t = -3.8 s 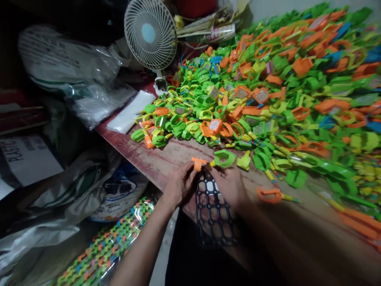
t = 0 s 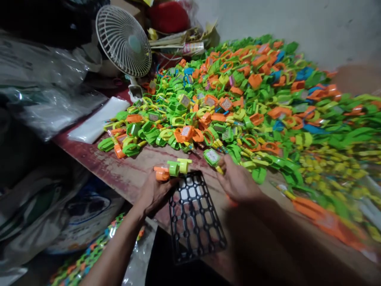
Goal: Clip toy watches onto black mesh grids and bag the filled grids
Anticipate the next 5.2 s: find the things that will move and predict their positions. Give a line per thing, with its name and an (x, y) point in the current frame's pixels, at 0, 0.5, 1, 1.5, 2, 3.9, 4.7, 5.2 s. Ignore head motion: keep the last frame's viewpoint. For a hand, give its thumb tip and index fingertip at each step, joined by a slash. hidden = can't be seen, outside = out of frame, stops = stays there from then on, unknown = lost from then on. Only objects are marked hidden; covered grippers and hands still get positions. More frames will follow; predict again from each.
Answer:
black mesh grid: (195, 216) (194, 216) (193, 217) (188, 213) (189, 209) (202, 211) (194, 220) (190, 225)
orange toy watch: (161, 172) (162, 174) (164, 176) (166, 178) (164, 175) (161, 182) hidden hidden
green toy watch: (173, 168) (173, 170) (175, 172) (177, 174) (176, 171) (171, 175) hidden hidden
green toy watch: (212, 157) (221, 159) (205, 162) (201, 170) (197, 167) (192, 166) hidden hidden
green toy watch: hidden hidden hidden hidden hidden hidden (214, 157) (208, 170)
right hand: (219, 174)/(214, 163) (201, 170)/(208, 177) (193, 171)/(193, 168) (196, 173)/(191, 172) (197, 174)/(193, 172) (211, 144)/(208, 146) (198, 171)/(198, 176) (197, 177)/(196, 175)

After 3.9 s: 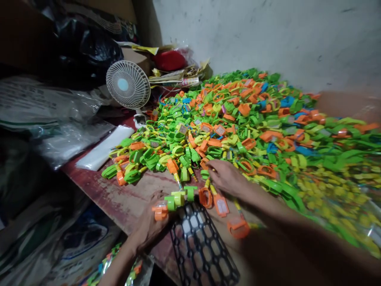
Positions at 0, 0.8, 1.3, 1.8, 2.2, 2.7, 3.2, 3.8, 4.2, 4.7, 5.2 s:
black mesh grid: (201, 245) (195, 255) (191, 262) (192, 267) (194, 270) (221, 250) (209, 242) (207, 249) (205, 252) (209, 247) (195, 260)
orange toy watch: (160, 211) hidden hidden hidden (153, 215) (172, 210) (166, 214) (172, 209) (171, 213) (164, 220) (161, 218)
green toy watch: (170, 203) hidden hidden hidden (164, 206) (182, 199) (176, 205) (181, 201) (180, 205) (173, 207) (173, 207)
yellow toy watch: (179, 198) hidden hidden hidden (173, 200) (189, 193) (183, 199) (188, 195) (187, 198) (180, 200) (181, 200)
green toy watch: (190, 193) hidden hidden hidden (182, 197) (197, 188) (191, 194) (196, 190) (195, 193) (191, 194) (187, 192)
green toy watch: hidden (214, 179) (211, 193) (194, 196) (190, 192) (202, 183) (199, 188) (206, 183) (206, 186) (198, 188) hidden
green toy watch: hidden hidden hidden hidden hidden hidden (246, 192) (197, 223) (188, 224) (175, 220) (174, 229)
right hand: (208, 170)/(205, 171) (197, 198)/(196, 203) (196, 204)/(195, 201) (196, 206)/(191, 204) (205, 208)/(199, 206) (245, 207)/(248, 210) (244, 211)/(240, 212) (182, 230)/(182, 230) (181, 231)/(175, 232) (181, 232)/(169, 227) (188, 207)/(181, 208)

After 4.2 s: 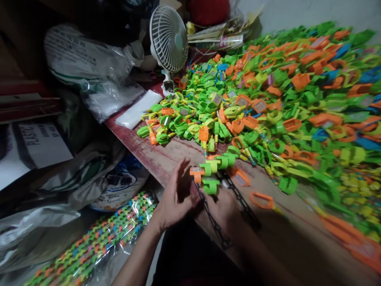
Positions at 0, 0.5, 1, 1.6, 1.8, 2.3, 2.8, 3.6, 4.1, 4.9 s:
black mesh grid: (226, 208) (231, 206) (224, 208) (217, 207) (222, 209) (231, 207) (236, 210) (232, 206) (237, 200) (231, 207)
green toy watch: (223, 162) (219, 161) (221, 157) (220, 160) (220, 160) (220, 162) (220, 160) (221, 161) (218, 156) (215, 158)
green toy watch: (230, 160) (223, 160) hidden hidden hidden (228, 159) (227, 158) (228, 159) (224, 152) (220, 155)
green toy watch: (210, 186) (202, 179) (205, 184) (206, 188) (204, 188) (204, 184) (209, 183) (205, 181) stops
green toy watch: hidden hidden hidden hidden hidden hidden (258, 154) (208, 208) (212, 197) (218, 180)
left hand: (200, 193)/(188, 159) (211, 183)/(200, 158) (185, 174)/(189, 165) (191, 173)/(197, 169) (189, 172)/(197, 168) (177, 177)/(182, 162) (211, 185)/(203, 151) (213, 185)/(212, 157) stops
right hand: (206, 189)/(200, 188) (207, 189)/(196, 183) (225, 167)/(218, 166) (200, 173)/(191, 172) (201, 173)/(193, 170) (250, 154)/(249, 158) (257, 158)/(258, 160) (202, 191)/(196, 187) unknown

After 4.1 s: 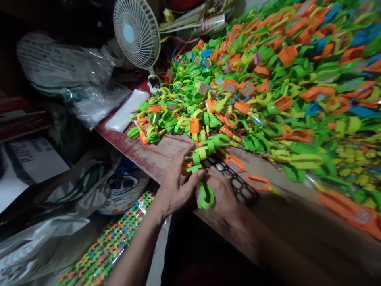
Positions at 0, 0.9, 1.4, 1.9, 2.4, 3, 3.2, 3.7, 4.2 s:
black mesh grid: (231, 187) (227, 194) (227, 192) (226, 190) (227, 185) (229, 188) (228, 191) (230, 188) (223, 194)
green toy watch: (210, 146) (208, 149) (210, 149) (205, 148) (201, 149) (203, 150) stops
green toy watch: (217, 141) (214, 145) (216, 145) (211, 145) (204, 146) (207, 147) (206, 147) (208, 143) (210, 145)
green toy watch: (195, 168) (195, 171) (196, 172) (203, 164) hidden hidden hidden hidden hidden
green toy watch: (207, 187) (212, 170) (206, 170) hidden hidden hidden hidden hidden hidden
green toy watch: hidden hidden hidden hidden hidden hidden hidden (253, 136) (224, 158)
left hand: (204, 172)/(198, 146) (205, 174)/(199, 146) (204, 175)/(197, 145) (214, 163)/(201, 140) (211, 157)/(201, 143) (205, 159)/(204, 141) (208, 158)/(201, 139) (209, 153)/(207, 140) (207, 155)/(205, 140)

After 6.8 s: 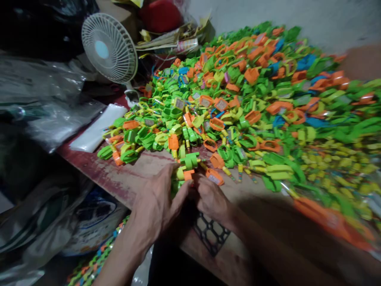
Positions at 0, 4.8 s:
black mesh grid: (208, 221) (206, 231)
orange toy watch: (189, 175) (185, 187)
left hand: (187, 181)/(182, 165) (202, 184)/(201, 160)

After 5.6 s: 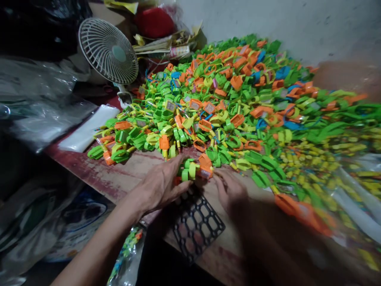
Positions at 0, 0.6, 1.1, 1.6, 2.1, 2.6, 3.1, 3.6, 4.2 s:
black mesh grid: (194, 222) (205, 216) (206, 217) (204, 216) (202, 221) (204, 212) (205, 218) (208, 214) (202, 223)
orange toy watch: hidden hidden (156, 198) (161, 190) (153, 192) (158, 187) (166, 188) (168, 188) (157, 190)
green toy watch: hidden hidden (166, 188) (171, 180) (163, 181) (168, 175) (176, 177) (178, 177) (169, 179)
yellow toy watch: hidden hidden (176, 180) (181, 172) (173, 173) (176, 168) (185, 168) (187, 168) (178, 170)
green toy watch: hidden hidden (186, 172) (190, 164) hidden hidden hidden hidden hidden
green toy watch: hidden hidden (194, 166) (198, 159) hidden hidden hidden hidden hidden
green toy watch: hidden hidden (168, 204) (172, 195) (164, 196) (169, 190) (178, 192) (181, 192) (168, 195)
green toy watch: hidden hidden (174, 194) (179, 187) (171, 188) (177, 181) (185, 182) (188, 182) (177, 186)
orange toy watch: hidden hidden (185, 186) (190, 179) (181, 179) (186, 174) (193, 175) (197, 175) (188, 178)
yellow toy watch: (193, 170) (200, 169) (201, 171) (206, 164) (197, 166) (201, 161) (208, 162) (212, 161) (204, 165)
orange toy watch: hidden hidden hidden (258, 185) (251, 203) stops
green toy watch: hidden hidden hidden hidden hidden (264, 181) (212, 211) (193, 208) (183, 206)
left hand: (188, 181)/(189, 160) (201, 173)/(198, 143) unknown
right hand: (214, 177)/(209, 171) (230, 163)/(226, 167) (214, 134)/(214, 137) (262, 201)/(262, 199) (248, 158)/(241, 159) (263, 165)/(262, 170) (191, 216)/(189, 211) (184, 214)/(180, 211) (201, 209)/(195, 202)

